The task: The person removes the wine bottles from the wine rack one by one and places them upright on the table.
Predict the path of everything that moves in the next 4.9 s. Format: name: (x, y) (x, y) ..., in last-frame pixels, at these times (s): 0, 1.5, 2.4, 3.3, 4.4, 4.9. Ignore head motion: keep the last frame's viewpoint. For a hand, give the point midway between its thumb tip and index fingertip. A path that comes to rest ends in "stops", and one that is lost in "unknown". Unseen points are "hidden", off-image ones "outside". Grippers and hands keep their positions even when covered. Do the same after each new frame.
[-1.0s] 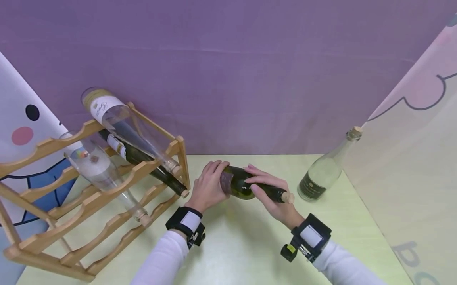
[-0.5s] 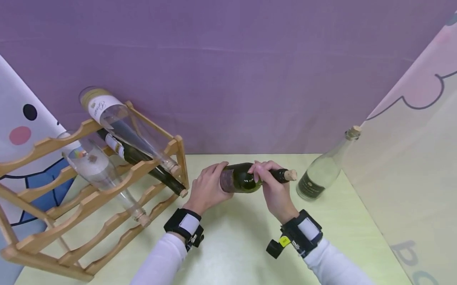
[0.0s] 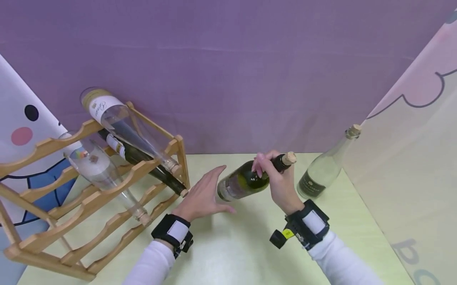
dark green wine bottle with cork: (249, 178) (255, 195) (263, 195) (294, 191) (328, 191) (329, 191)
left hand: (229, 184) (229, 194) stops
right hand: (257, 162) (248, 168) (261, 161) (297, 157) (335, 155) (336, 154)

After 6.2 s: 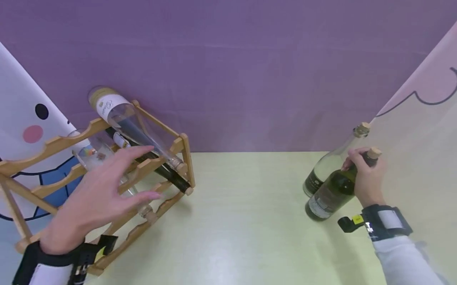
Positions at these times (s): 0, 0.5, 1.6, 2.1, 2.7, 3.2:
left hand: (158, 169) (116, 176) (131, 181) (144, 177) stops
right hand: (341, 152) (344, 148) (328, 125) (259, 124) (204, 128) (171, 144)

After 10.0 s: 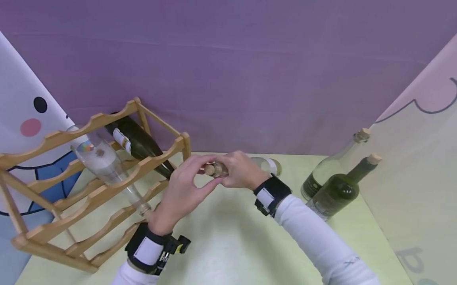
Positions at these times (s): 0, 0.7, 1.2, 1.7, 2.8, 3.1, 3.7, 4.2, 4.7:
clear bottle with white and gold label: (250, 167) (232, 167) (232, 176) (222, 186) (220, 195) (222, 196) (227, 197) stops
left hand: (217, 170) (224, 161) (226, 150) (222, 144) (229, 155) (233, 163) (239, 166) (210, 161) (188, 150)
right hand: (214, 169) (219, 163) (217, 159) (239, 154) (257, 155) (258, 154) (254, 148) (243, 147) (238, 156)

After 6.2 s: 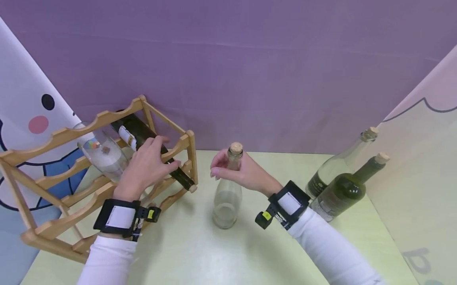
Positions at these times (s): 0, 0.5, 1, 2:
clear bottle with white and gold label: (228, 192) (229, 194) (236, 189) (263, 173)
right hand: (211, 170) (218, 168) (228, 164) (258, 147)

